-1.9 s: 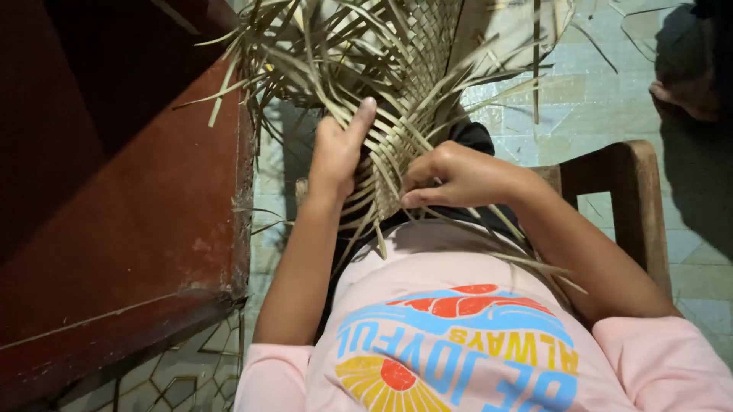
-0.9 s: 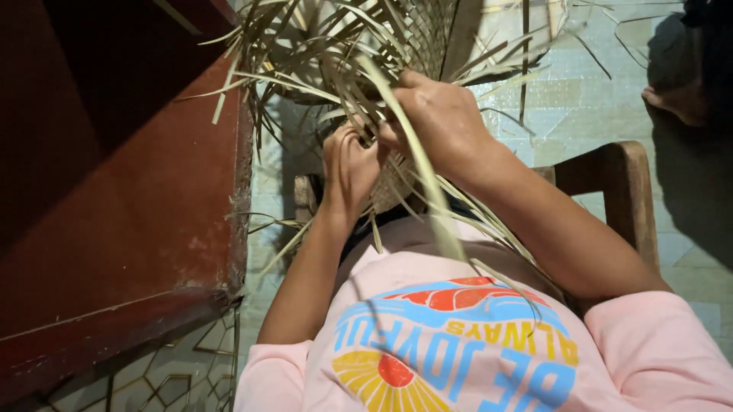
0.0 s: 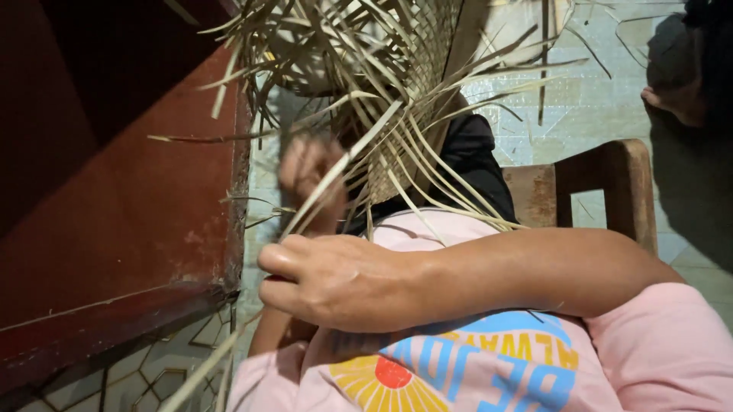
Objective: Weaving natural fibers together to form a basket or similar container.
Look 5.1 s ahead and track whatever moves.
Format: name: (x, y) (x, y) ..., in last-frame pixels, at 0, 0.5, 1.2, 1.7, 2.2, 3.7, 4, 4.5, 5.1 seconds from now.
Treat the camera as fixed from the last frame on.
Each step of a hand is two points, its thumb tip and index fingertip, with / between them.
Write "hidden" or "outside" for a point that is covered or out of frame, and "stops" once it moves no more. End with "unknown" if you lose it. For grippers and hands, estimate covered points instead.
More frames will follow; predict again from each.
partly woven palm-leaf basket: (412, 86) (398, 52) (415, 75) (403, 80) (410, 75) (413, 78) (411, 78) (404, 77) (411, 71)
left hand: (323, 154)/(304, 152) (408, 232)/(412, 224) (400, 118)/(404, 95) (378, 87)/(369, 76) (374, 138)/(362, 141) (378, 143)/(376, 137) (371, 135)/(375, 129) (375, 138)/(377, 136) (373, 126)/(375, 127)
right hand: (285, 301)/(290, 295) (364, 122)/(364, 123) outside unknown

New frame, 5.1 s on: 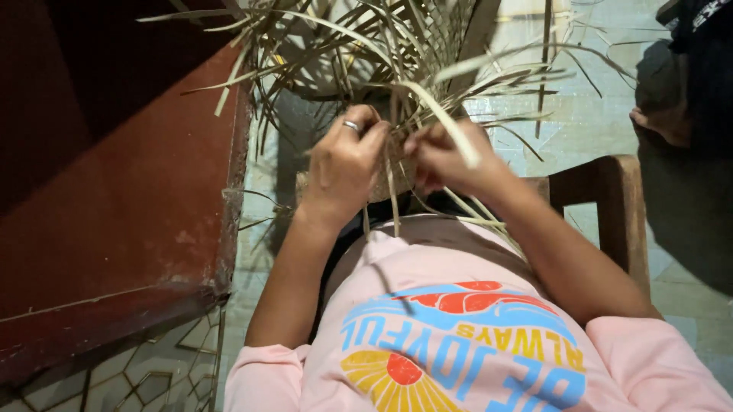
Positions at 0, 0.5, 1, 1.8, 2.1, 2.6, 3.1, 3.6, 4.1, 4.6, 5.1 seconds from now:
partly woven palm-leaf basket: (421, 78) (424, 62) (418, 71) (427, 75) (428, 75) (432, 59) (434, 60) (428, 68) (413, 77) (429, 53) (432, 64)
left hand: (382, 129)/(383, 131) (391, 135)/(389, 135) (392, 130)/(394, 133) (395, 130)/(394, 127) (392, 123)/(392, 125) (400, 128)/(396, 129) (389, 125)/(382, 119) (399, 122)/(401, 117) (392, 119)/(374, 140) (389, 126)/(394, 125) (399, 121)/(398, 120)
right hand: (413, 145)/(411, 152) (431, 111)/(422, 108) (426, 90)/(432, 88) (414, 171)/(420, 172) (404, 152)/(417, 141) (431, 102)/(433, 95) (405, 113)/(408, 100) (418, 150)/(402, 138) (474, 103)/(459, 58) (397, 113)/(396, 106) (423, 147)/(424, 135)

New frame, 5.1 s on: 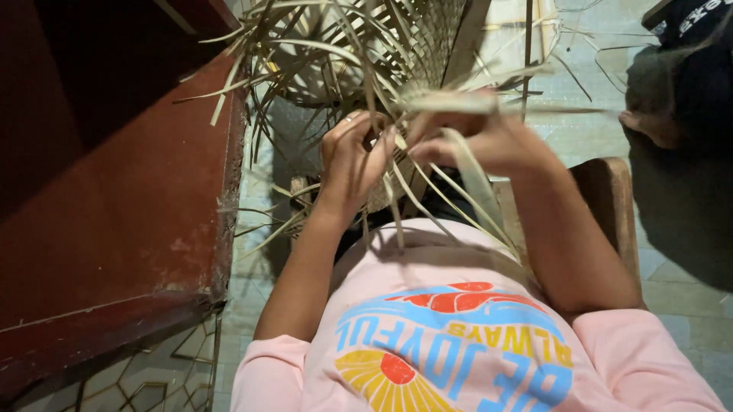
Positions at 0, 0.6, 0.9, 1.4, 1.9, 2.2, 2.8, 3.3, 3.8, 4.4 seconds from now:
partly woven palm-leaf basket: (421, 71) (419, 65) (413, 68) (406, 46) (420, 61) (419, 70) (427, 72) (403, 75) (409, 65) (413, 66)
left hand: (390, 127)/(389, 126) (390, 126)/(393, 135) (395, 122)/(387, 120) (385, 121)/(392, 114) (392, 123)/(394, 118) (388, 115)/(387, 109) (392, 113)/(393, 110) (374, 107)/(380, 113) (385, 101)/(393, 112) (410, 108)/(398, 114)
right hand: (413, 152)/(415, 140) (402, 120)/(410, 123) (424, 110)/(412, 100) (404, 89)/(390, 95) (405, 130)/(416, 129) (433, 125)/(429, 111) (407, 129)/(425, 135) (410, 95)/(419, 79) (405, 106)/(409, 103) (470, 128)/(422, 155)

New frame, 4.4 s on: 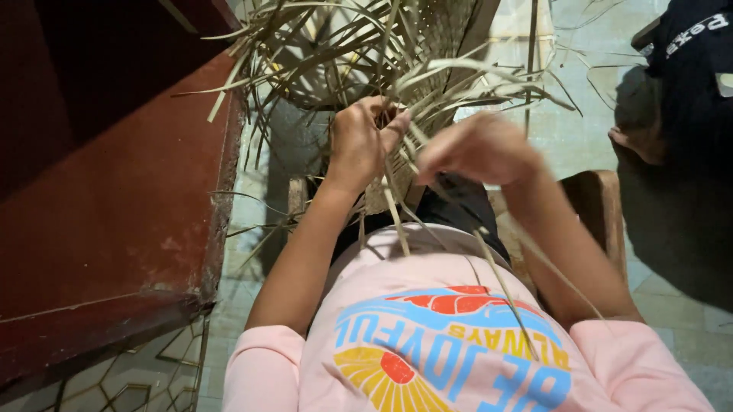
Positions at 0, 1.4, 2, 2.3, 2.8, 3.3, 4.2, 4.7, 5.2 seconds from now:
partly woven palm-leaf basket: (419, 74) (418, 81) (420, 78) (416, 74) (411, 84) (401, 82) (407, 71) (424, 82) (417, 70)
left hand: (415, 115)/(402, 120) (399, 194)/(379, 176) (366, 135)/(363, 129) (364, 142)/(360, 134) (376, 151)/(380, 143) (378, 143)/(377, 150) (380, 145)/(378, 150) (396, 135)/(395, 140) (381, 144)/(388, 135)
right hand: (475, 136)/(428, 161) (269, 320)/(265, 309) (306, 300)/(289, 272) (416, 123)/(411, 122) (381, 158)/(382, 159) (397, 133)/(395, 130) (398, 121)/(401, 114) (404, 165)/(407, 159) (419, 136)/(403, 107)

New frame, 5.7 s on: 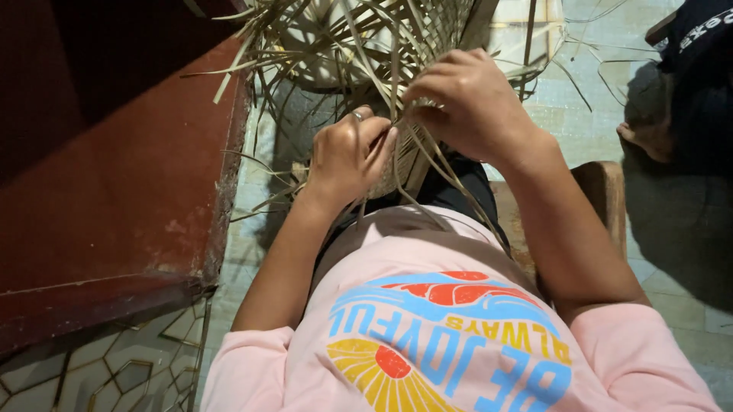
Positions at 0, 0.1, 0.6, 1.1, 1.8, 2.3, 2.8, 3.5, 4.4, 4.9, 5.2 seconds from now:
partly woven palm-leaf basket: (419, 57) (422, 56) (425, 63) (424, 62) (428, 63) (435, 68) (428, 72) (428, 56) (432, 62) (430, 68) (430, 70)
left hand: (393, 133)/(386, 136) (393, 133)/(386, 137) (390, 132)/(383, 135) (395, 134)/(384, 141) (393, 133)/(380, 143) (400, 126)/(399, 130) (398, 129)/(401, 130) (394, 124)/(392, 112) (403, 115)/(399, 111) (401, 116)/(397, 115) (395, 115)/(395, 114)
right hand: (407, 110)/(406, 105) (409, 111)/(413, 113) (406, 130)/(404, 127) (405, 118)/(406, 115) (413, 120)/(409, 114) (419, 121)/(419, 118) (397, 149)/(405, 149) (418, 111)/(417, 93) (427, 109)/(437, 97) (422, 121)/(434, 130) (418, 125)/(419, 126)

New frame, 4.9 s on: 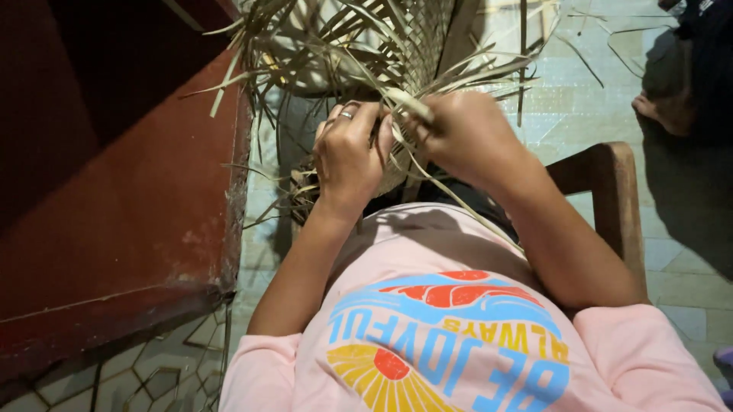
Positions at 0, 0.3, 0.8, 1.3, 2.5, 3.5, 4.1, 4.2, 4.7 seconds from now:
left hand: (387, 120)/(383, 119) (382, 119)/(382, 118) (394, 117)/(382, 113) (394, 113)/(390, 114) (397, 99)/(398, 96) (395, 105)/(387, 107) (393, 96)/(385, 85) (389, 99)/(387, 84) (405, 93)/(394, 97)
right hand: (410, 122)/(424, 130) (407, 126)/(408, 127) (402, 93)/(406, 78) (399, 99)/(416, 105) (406, 103)/(409, 97) (412, 122)/(418, 115) (401, 92)/(404, 80) (407, 87)/(409, 85) (429, 29)/(431, 15)

